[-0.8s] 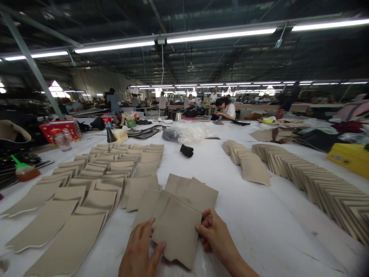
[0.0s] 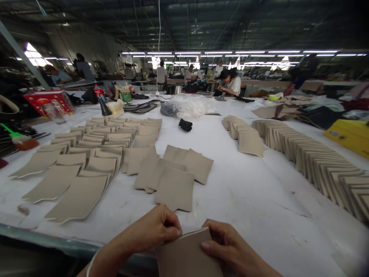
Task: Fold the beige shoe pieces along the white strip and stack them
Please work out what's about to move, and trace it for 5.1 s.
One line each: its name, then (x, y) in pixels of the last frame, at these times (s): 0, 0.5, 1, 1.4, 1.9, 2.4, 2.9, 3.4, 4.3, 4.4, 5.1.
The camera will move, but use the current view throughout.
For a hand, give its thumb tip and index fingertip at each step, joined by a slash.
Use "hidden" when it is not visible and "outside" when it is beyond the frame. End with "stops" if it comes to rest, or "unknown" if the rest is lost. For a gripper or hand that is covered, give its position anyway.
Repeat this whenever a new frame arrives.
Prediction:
beige shoe piece: (187, 258) outside (171, 273) outside outside outside outside outside outside outside outside
left hand: (180, 235)/(181, 244) (185, 249)/(187, 257) (181, 236)/(181, 244) (182, 264)/(188, 274) (174, 273)/outside (176, 274)/outside outside outside outside outside outside
right hand: (203, 244)/(204, 245) (195, 252)/(192, 256) outside outside (202, 276)/outside (202, 273)/outside outside outside outside outside outside

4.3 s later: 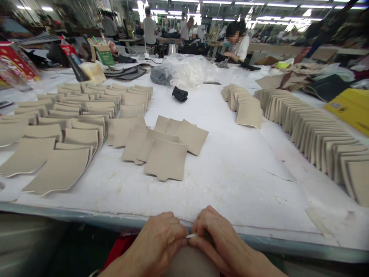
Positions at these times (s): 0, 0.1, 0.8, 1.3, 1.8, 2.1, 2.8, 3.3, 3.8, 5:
beige shoe piece: (192, 262) (194, 261) (198, 259) (196, 253) (193, 252) (186, 243) (184, 248) (181, 239) (186, 242) (192, 234)
left hand: (185, 236)/(178, 252) (186, 236)/(178, 251) (190, 235)/(188, 247) (190, 231)/(191, 242) (189, 231)/(195, 239) (168, 226)/(172, 229) (177, 223)/(176, 236) (175, 225)/(176, 224) (175, 223)/(179, 230) (185, 216)/(179, 227)
right hand: (194, 236)/(198, 241) (196, 239)/(196, 236) (199, 242)/(202, 242) (204, 235)/(210, 240) (200, 232)/(204, 236) (200, 223)/(207, 237) (180, 223)/(188, 237) (180, 217)/(185, 229) (185, 218)/(189, 231) (202, 222)/(201, 222)

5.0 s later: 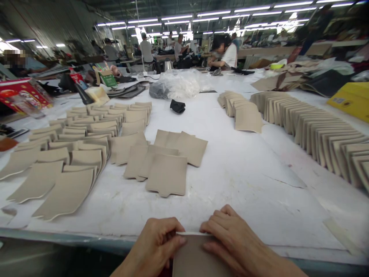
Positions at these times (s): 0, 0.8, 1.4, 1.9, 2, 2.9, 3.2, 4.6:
beige shoe piece: (196, 257) (188, 261) (189, 266) (188, 265) (188, 265) (189, 273) outside outside
left hand: (187, 237)/(182, 249) (184, 246)/(182, 246) (181, 250)/(181, 246) (183, 246)/(182, 246) (183, 246)/(183, 246) (184, 243)/(181, 262) (174, 255)/(176, 265) (178, 268)/outside
right hand: (206, 242)/(206, 242) (192, 237)/(187, 241) (189, 235)/(186, 246) (191, 235)/(187, 245) (190, 235)/(187, 245) (185, 250)/(191, 252) (185, 261)/(190, 266) (196, 257)/(195, 262)

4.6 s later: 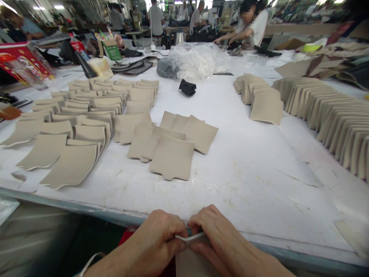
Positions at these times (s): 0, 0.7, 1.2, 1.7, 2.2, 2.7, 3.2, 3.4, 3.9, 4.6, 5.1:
beige shoe piece: (194, 260) (200, 259) (205, 256) (208, 260) (209, 256) (218, 242) (216, 225) (210, 213) (203, 209) (208, 210) (207, 207)
left hand: (179, 247)/(183, 261) (190, 236)/(185, 254) (188, 234)/(181, 251) (203, 236)/(203, 248) (201, 235)/(206, 237) (216, 219)/(223, 232) (217, 203)/(222, 214) (201, 200)/(208, 196) (190, 193)/(192, 193) (194, 187)/(189, 200) (191, 183)/(189, 194)
right hand: (198, 239)/(196, 244) (202, 242)/(203, 242) (211, 239)/(213, 239) (208, 244)/(214, 244) (219, 236)/(229, 249) (225, 226)/(224, 225) (222, 200)/(238, 220) (225, 194)/(235, 212) (207, 194)/(203, 195) (213, 192)/(219, 206) (223, 190)/(230, 200)

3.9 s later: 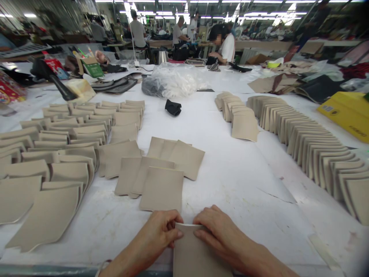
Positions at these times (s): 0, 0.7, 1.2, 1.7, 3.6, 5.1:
beige shoe piece: (196, 252) (201, 252) (201, 248) (199, 245) (201, 216) (224, 219)
left hand: (183, 235)/(184, 233) (185, 229)/(182, 243) (182, 224)/(182, 236) (190, 224)/(192, 236) (202, 204)/(194, 207) (216, 225)/(210, 230)
right hand: (199, 232)/(196, 233) (204, 229)/(212, 243) (214, 223)/(221, 234) (199, 230)/(204, 240) (206, 243)/(204, 228) (221, 219)/(218, 189)

